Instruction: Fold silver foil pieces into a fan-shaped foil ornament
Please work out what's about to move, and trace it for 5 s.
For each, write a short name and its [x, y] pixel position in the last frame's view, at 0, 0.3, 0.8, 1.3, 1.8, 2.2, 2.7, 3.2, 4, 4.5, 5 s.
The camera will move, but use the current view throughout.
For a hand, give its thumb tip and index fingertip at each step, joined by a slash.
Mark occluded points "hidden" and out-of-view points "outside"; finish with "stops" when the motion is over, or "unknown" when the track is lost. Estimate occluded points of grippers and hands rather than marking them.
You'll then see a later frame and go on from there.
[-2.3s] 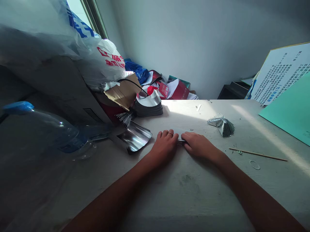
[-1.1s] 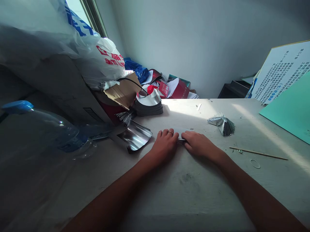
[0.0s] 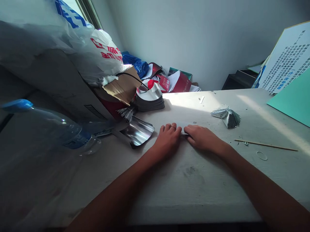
right hand: [189, 138]/[189, 137] [189, 138]/[188, 137] [189, 138]/[188, 138] [189, 139]/[188, 138] [190, 137]/[191, 137] [191, 136]/[190, 138] [196, 133]/[193, 134] [194, 134]/[191, 134] [195, 136]/[194, 138] [196, 136]/[195, 139] [199, 136]/[190, 138]

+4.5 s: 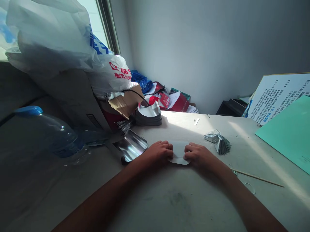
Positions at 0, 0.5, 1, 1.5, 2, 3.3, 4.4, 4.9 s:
left hand: [168, 161]/[170, 161] [167, 159]/[173, 161] [166, 156]/[169, 160] [166, 159]/[172, 157] [169, 158]/[171, 159] [162, 155]/[170, 155] [177, 161]/[181, 154] [175, 156]/[175, 152]
right hand: [189, 159]/[188, 162] [192, 159]/[183, 160] [194, 159]/[188, 161] [193, 163]/[189, 156] [191, 155]/[187, 156] [195, 161]/[186, 160] [192, 163]/[188, 168] [190, 167]/[187, 171]

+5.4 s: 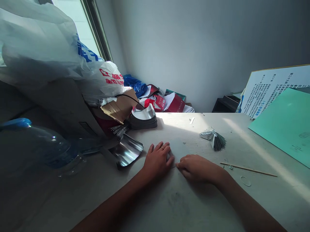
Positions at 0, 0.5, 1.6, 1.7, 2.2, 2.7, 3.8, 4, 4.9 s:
left hand: [172, 157]/[170, 152] [167, 157]/[168, 151] [171, 163]/[173, 152] [171, 163]/[173, 152] [172, 161]/[174, 149] [172, 161]/[172, 152] [172, 165]/[171, 153] stops
right hand: [182, 169]/[184, 174] [190, 162]/[190, 167] [182, 146]/[178, 135] [180, 148]/[175, 139] [174, 156]/[168, 149] [177, 160]/[170, 152] stops

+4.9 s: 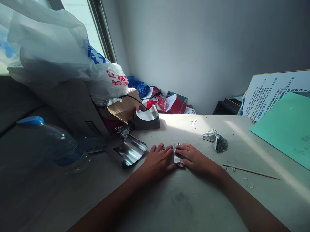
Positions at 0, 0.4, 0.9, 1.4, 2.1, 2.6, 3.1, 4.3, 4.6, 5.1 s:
right hand: [181, 161]/[174, 153] [181, 162]/[174, 152] [181, 161]/[174, 152] [181, 163]/[174, 153] [177, 165]/[172, 157] stops

